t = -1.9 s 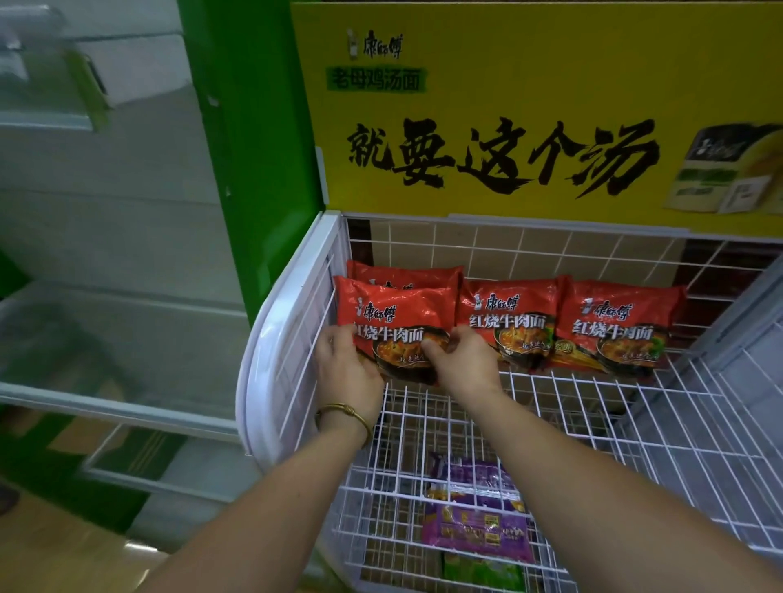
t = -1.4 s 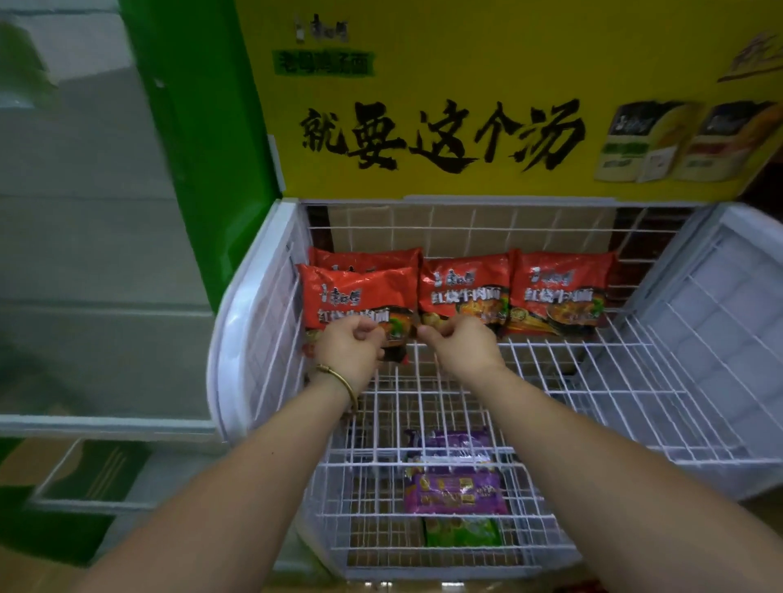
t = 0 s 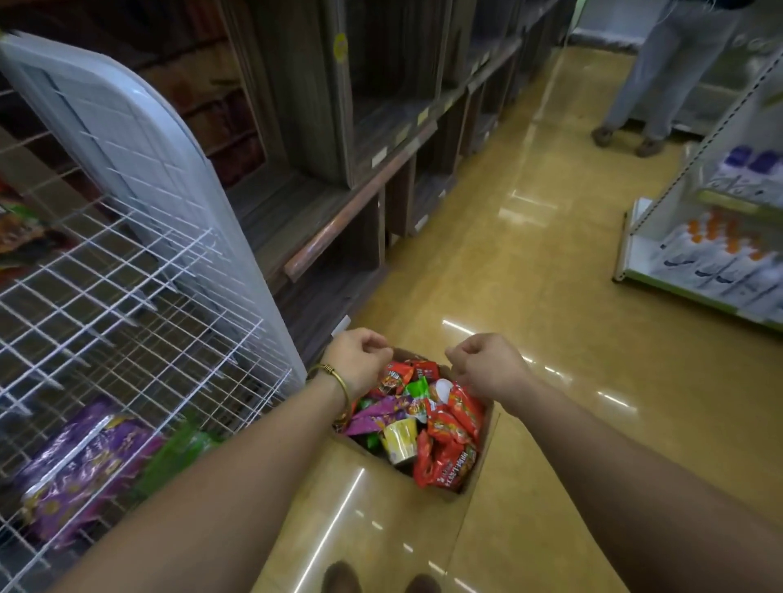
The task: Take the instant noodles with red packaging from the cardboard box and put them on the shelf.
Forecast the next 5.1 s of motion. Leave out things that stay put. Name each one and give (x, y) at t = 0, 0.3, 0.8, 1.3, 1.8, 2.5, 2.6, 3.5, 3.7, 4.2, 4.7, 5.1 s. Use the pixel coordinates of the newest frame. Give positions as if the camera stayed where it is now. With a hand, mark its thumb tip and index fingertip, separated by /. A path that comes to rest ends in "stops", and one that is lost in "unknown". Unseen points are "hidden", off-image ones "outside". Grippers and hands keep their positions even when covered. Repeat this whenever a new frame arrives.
red instant noodle packet: (454, 465) (454, 465) (454, 465) (454, 465) (446, 461) (425, 418) (418, 414) (395, 405) (395, 405) (396, 414) stops
red instant noodle packet: (447, 427) (447, 427) (447, 427) (447, 427) (447, 427) (447, 427) (447, 427) (441, 422) (442, 419) (450, 411) stops
left hand: (389, 349)/(388, 344) (376, 357)/(376, 355) (418, 392)/(417, 391) (443, 416)/(431, 416) (434, 422)/(430, 418) (420, 428)/(420, 415) (414, 422)/(414, 411) (396, 412)/(389, 398) (395, 412)/(388, 398) (395, 419)/(387, 405) stops
right hand: (446, 347)/(452, 365) (433, 359)/(435, 372) (450, 394)/(450, 402) (462, 431)/(448, 428) (455, 453)/(452, 439) (438, 409)/(441, 406) (442, 406)/(444, 408) (442, 440)/(449, 413) (447, 429)/(450, 412) (454, 414)/(467, 411) (443, 429)/(456, 424) (448, 418)/(455, 416)

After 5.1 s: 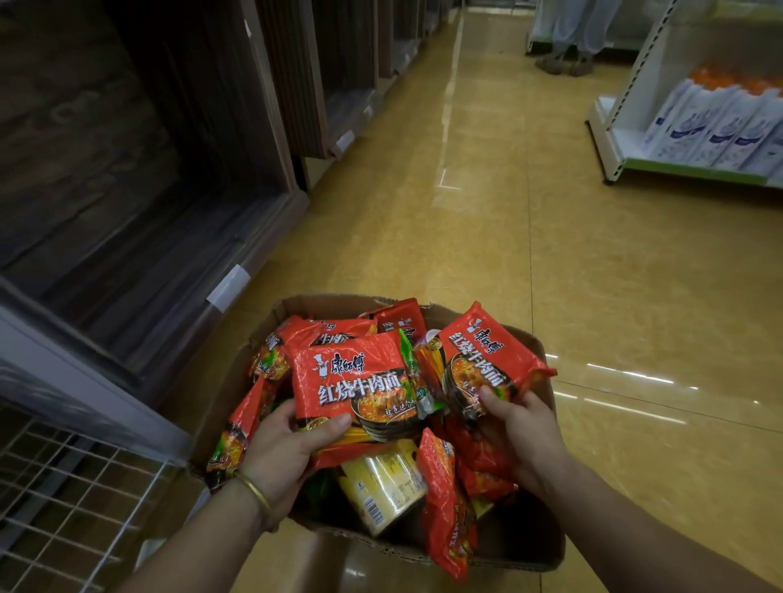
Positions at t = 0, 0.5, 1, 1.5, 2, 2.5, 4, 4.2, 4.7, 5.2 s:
red instant noodle packet: (357, 395) (248, 277) hidden hidden hidden hidden hidden hidden hidden hidden
red instant noodle packet: (486, 366) (475, 190) hidden hidden hidden hidden hidden hidden hidden hidden
left hand: (352, 424)/(340, 398) (240, 323)/(234, 311) unknown
right hand: (474, 391)/(485, 384) (504, 278)/(500, 277) unknown

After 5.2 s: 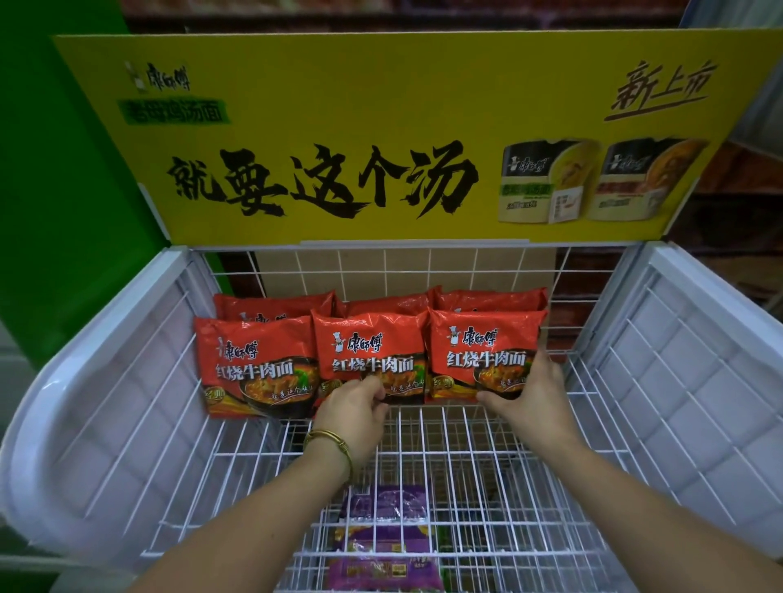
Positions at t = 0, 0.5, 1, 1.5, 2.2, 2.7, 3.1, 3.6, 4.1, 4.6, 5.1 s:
left hand: (384, 395)/(382, 393) (422, 388)/(417, 377) (561, 475)/(558, 462) outside outside outside outside outside outside outside outside
right hand: (475, 395)/(523, 346) (512, 413)/(553, 379) (672, 547)/(661, 540) outside outside outside outside outside outside outside outside

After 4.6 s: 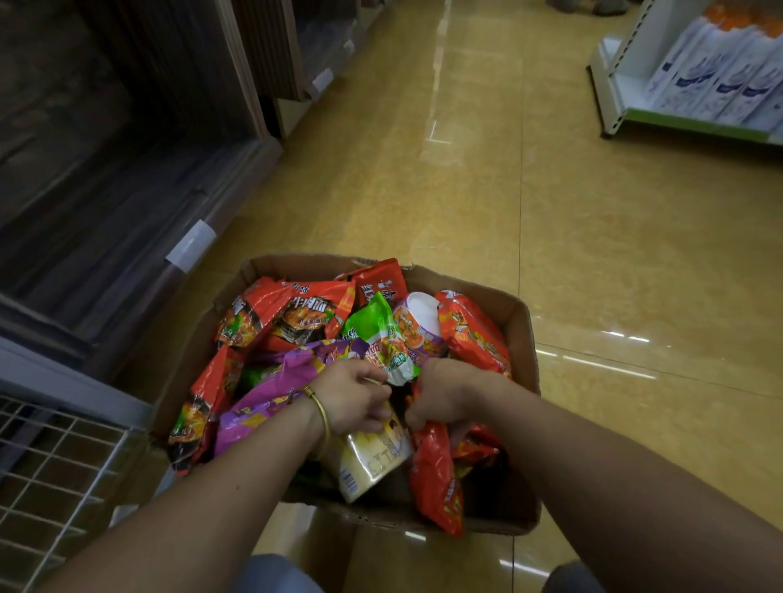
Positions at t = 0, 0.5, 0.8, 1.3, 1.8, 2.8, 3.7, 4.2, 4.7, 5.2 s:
red instant noodle packet: (434, 471) (433, 373) (395, 344) (387, 320) (376, 335) (355, 324) (334, 332) (340, 339) stops
red instant noodle packet: (472, 334) (472, 334) (472, 334) (472, 334) (472, 334) (462, 297) (463, 333) (457, 353) (457, 345) (462, 334)
left hand: (389, 388)/(389, 380) (398, 345)/(398, 343) (379, 358)/(380, 341) (370, 325)/(373, 324) (363, 355)/(359, 337) (344, 344)/(337, 329) (320, 349)/(314, 333) (331, 358)/(322, 342) (334, 356)/(325, 340) (330, 360)/(321, 344)
right hand: (415, 428)/(427, 413) (451, 329)/(422, 312) (423, 336)/(430, 315) (410, 343)/(415, 316) (417, 329)/(416, 323) (468, 307)/(472, 303) (482, 300)/(475, 309) (477, 323)/(470, 340) (475, 350)/(481, 357) (452, 359)/(465, 348)

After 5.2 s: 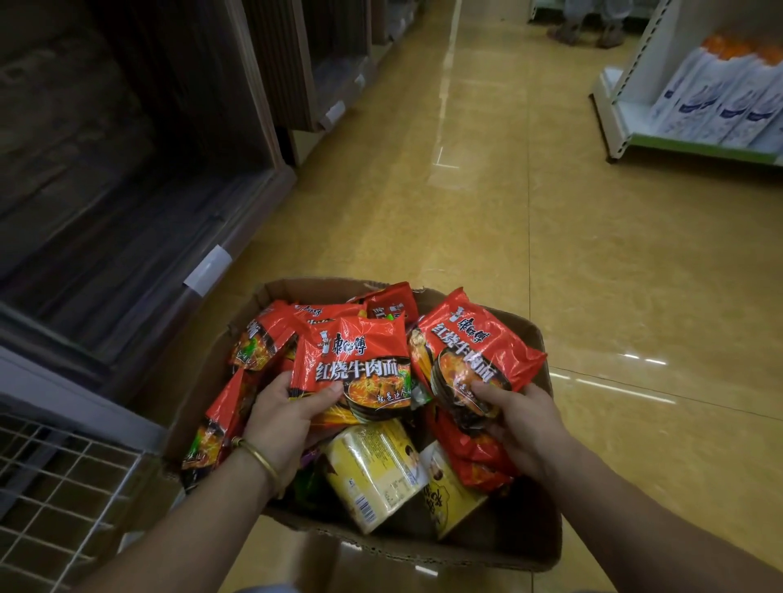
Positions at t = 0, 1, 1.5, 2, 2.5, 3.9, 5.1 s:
red instant noodle packet: (352, 368) (260, 307) hidden hidden hidden hidden hidden
red instant noodle packet: (475, 358) (469, 272) hidden hidden hidden hidden hidden
left hand: (344, 385)/(334, 369) (225, 333)/(224, 325) unknown
right hand: (466, 385)/(478, 373) (514, 275)/(502, 286) unknown

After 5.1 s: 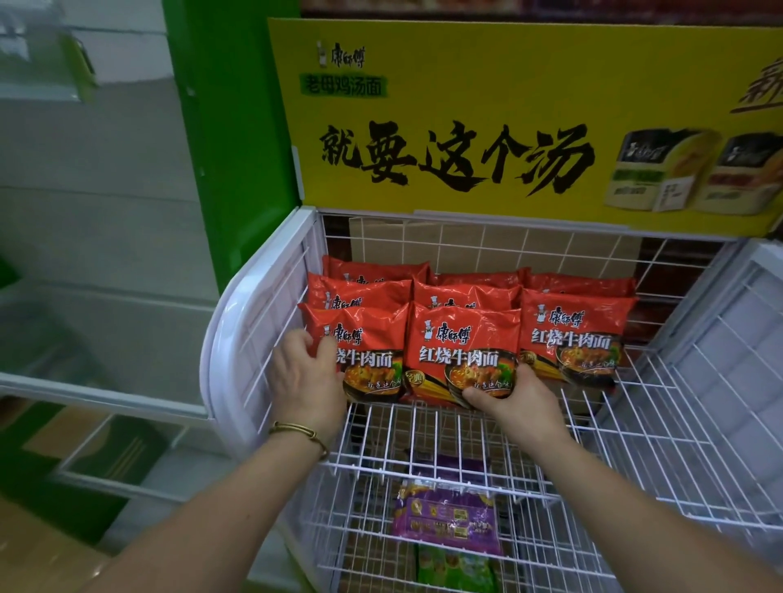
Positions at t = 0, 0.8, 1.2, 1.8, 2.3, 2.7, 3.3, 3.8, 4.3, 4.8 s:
left hand: (340, 381)/(327, 358) (372, 380)/(364, 377) (407, 371)/(413, 370) (552, 445)/(555, 450) outside outside outside outside outside outside
right hand: (464, 387)/(497, 373) (458, 382)/(491, 373) (494, 386)/(513, 383) (649, 523)/(638, 542) outside outside outside outside outside outside

